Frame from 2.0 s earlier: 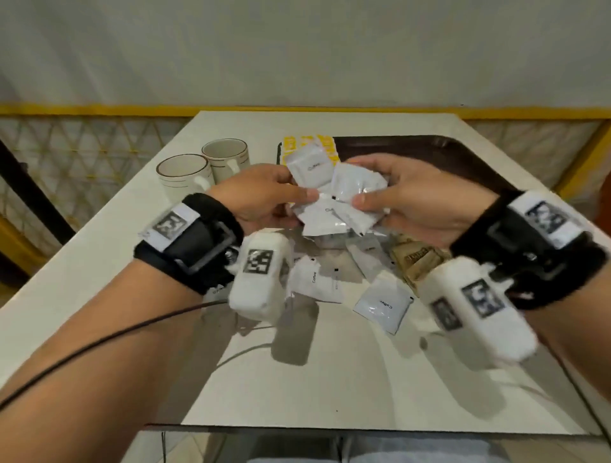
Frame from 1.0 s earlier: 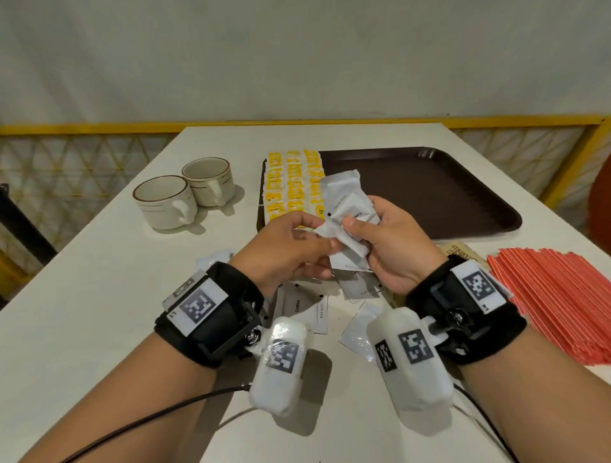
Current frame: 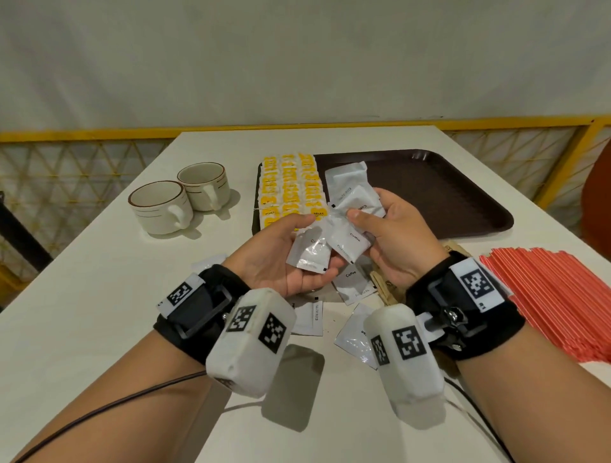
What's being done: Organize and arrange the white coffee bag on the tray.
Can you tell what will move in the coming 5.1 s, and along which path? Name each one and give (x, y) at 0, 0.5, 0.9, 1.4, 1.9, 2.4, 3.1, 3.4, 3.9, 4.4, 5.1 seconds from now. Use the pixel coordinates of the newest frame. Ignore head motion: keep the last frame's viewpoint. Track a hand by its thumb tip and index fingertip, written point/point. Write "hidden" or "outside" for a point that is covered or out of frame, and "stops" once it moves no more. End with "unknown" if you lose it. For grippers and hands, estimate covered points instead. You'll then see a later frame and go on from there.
bunch of white coffee sachets: (342, 221) (343, 208) (333, 231) (331, 226) (335, 239) (328, 229) (328, 222) (333, 233) (330, 246) (305, 237) (306, 236)
left hand: (320, 217)/(344, 231) (338, 248)/(351, 243) (309, 202)/(331, 220) (314, 227)/(317, 211) (318, 215)/(326, 200) (321, 200)/(322, 197) (310, 220)/(310, 209) (294, 192)/(330, 219) (338, 238)/(346, 234) (317, 223)/(323, 206) (328, 226)/(330, 216)
right hand: (348, 211)/(345, 192) (353, 194)/(344, 184) (347, 234)/(329, 219) (357, 217)/(350, 200) (347, 247)/(333, 229) (331, 237)/(313, 214) (345, 224)/(338, 212) (355, 234)/(343, 221) (330, 248)/(325, 208) (357, 211)/(350, 202) (355, 218)/(337, 188)

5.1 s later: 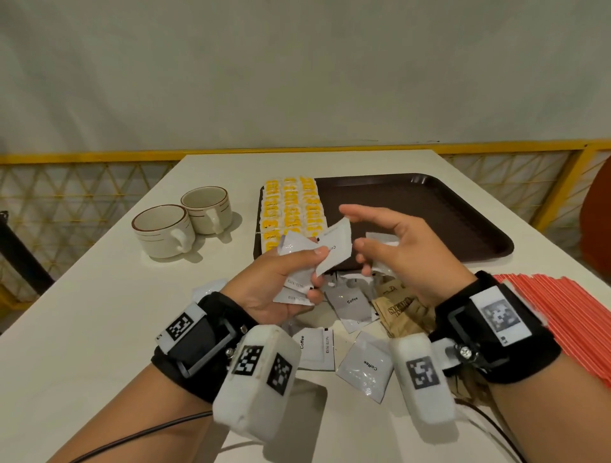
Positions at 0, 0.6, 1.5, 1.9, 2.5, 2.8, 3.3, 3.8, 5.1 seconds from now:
bunch of white coffee sachets: (307, 263) (315, 254) (331, 255) (319, 264) (322, 264) (321, 257) (308, 253) (314, 252) (337, 168)
left hand: (329, 253)/(331, 242) (302, 209)/(318, 221) (350, 249)/(346, 229) (307, 210)/(343, 241) (302, 206)/(356, 231) (309, 208)/(349, 228) (342, 254)/(339, 237) (351, 269)/(347, 237) (325, 168)/(323, 168)
right hand: (356, 245)/(338, 215) (347, 238)/(353, 239) (351, 236)/(345, 196) (369, 217)/(360, 201) (311, 318)/(290, 218) (304, 293)/(295, 228) (315, 291)/(294, 215) (326, 255)/(319, 240) (348, 175)/(348, 165)

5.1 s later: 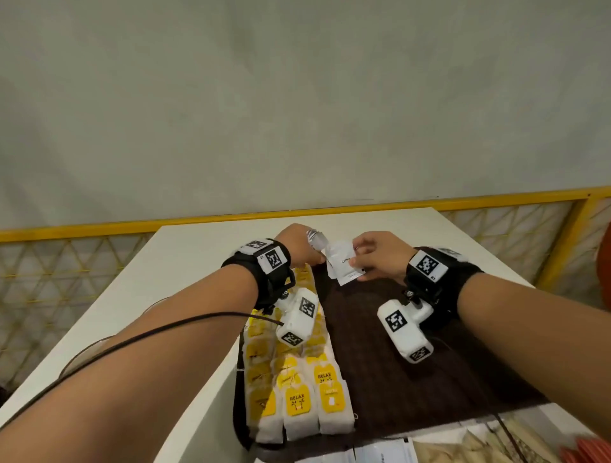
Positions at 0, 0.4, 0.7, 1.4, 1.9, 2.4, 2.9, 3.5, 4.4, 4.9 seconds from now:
bunch of white coffee sachets: (336, 256) (324, 254) (324, 260) (321, 263) (320, 264) (321, 265) (319, 264) (322, 263) (321, 265) (307, 240)
left hand: (322, 258)/(319, 255) (316, 244)/(313, 237) (316, 249)/(313, 237) (310, 251)/(304, 239) (304, 244)/(295, 234) (304, 245)/(299, 236) (303, 244)/(296, 234) (315, 246)/(304, 233) (309, 253)/(298, 245) (313, 203)/(319, 236)
right hand: (350, 264)/(349, 252) (335, 259)/(333, 250) (334, 266)/(334, 258) (323, 268)/(333, 262) (327, 270)/(335, 262) (332, 272)/(332, 265) (331, 271)/(332, 265) (327, 275)/(332, 264) (330, 275)/(332, 266) (322, 236)/(324, 232)

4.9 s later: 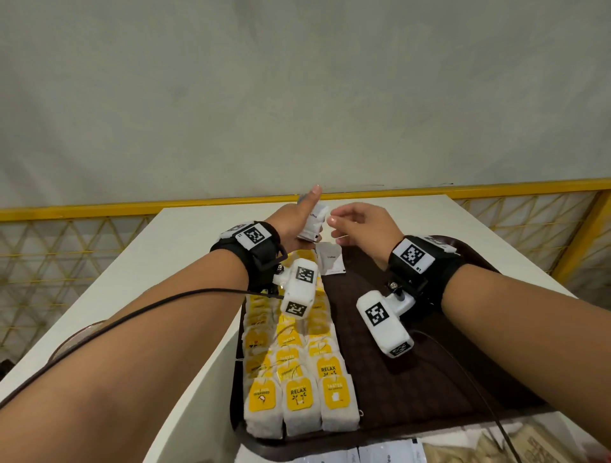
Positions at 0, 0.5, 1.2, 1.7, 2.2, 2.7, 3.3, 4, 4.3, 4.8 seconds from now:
bunch of white coffee sachets: (313, 224) (323, 224) (343, 250) (337, 262) (334, 264) (333, 263) (346, 268) (339, 271) stops
left hand: (321, 185)/(326, 220) (306, 175)/(337, 219) (334, 236)/(329, 225) (323, 246)/(321, 237) (318, 235)/(312, 230) (315, 199)/(326, 221) (333, 252)/(338, 251) (331, 254)/(328, 250) (330, 254)/(330, 251) (325, 246)/(324, 247)
right hand: (329, 220)/(331, 216) (322, 222)/(329, 221) (350, 250)/(357, 240) (344, 267)/(351, 254) (339, 269)/(348, 256) (341, 245)/(345, 238) (351, 266)/(351, 260) (344, 272)/(350, 265) (339, 280)/(349, 268) (342, 270)/(345, 258)

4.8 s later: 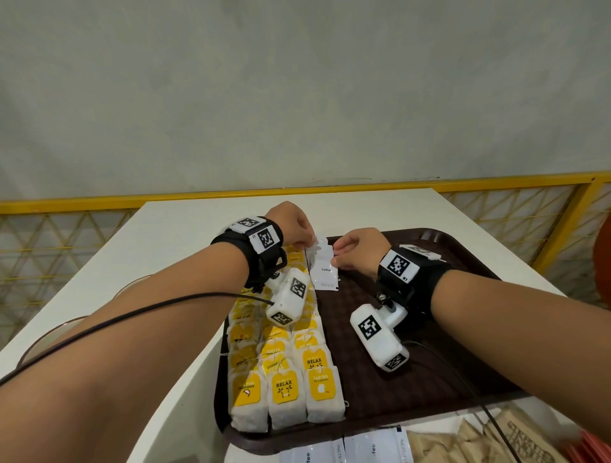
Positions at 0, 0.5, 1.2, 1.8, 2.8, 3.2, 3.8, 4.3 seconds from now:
left hand: (312, 238)/(311, 240) (316, 242)/(310, 242) (272, 201)/(269, 216) (254, 200)/(249, 225) (256, 203)/(262, 235) (256, 203)/(255, 227) (254, 203)/(254, 228) (253, 204)/(249, 231)
right hand: (329, 263)/(332, 251) (330, 273)/(337, 250) (339, 255)/(336, 247) (333, 253)/(325, 244) (331, 284)/(336, 253) (333, 279)/(332, 245) (328, 273)/(328, 257) (324, 269)/(330, 251)

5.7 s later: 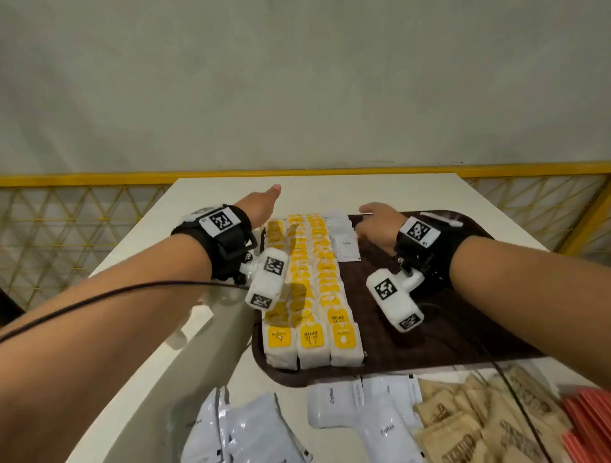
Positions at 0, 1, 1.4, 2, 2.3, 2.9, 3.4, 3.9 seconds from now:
handful of white coffee sachets: hidden (280, 452) (262, 431) outside outside (266, 349) (329, 375) (325, 350)
handful of white coffee sachets: hidden (379, 447) (365, 403) outside (357, 408) (342, 367) (395, 368) (433, 337)
left hand: (280, 185)/(265, 202) outside/(313, 435) (273, 462)/(280, 408) outside outside (281, 353)/(283, 335) (361, 386)/(352, 359) (321, 335)/(315, 320)
right hand: (359, 229)/(359, 210) outside/(338, 399) (357, 422)/(325, 375) outside (341, 451)/(329, 372) (327, 396)/(326, 338) (363, 375)/(352, 338) (406, 328)/(404, 307)

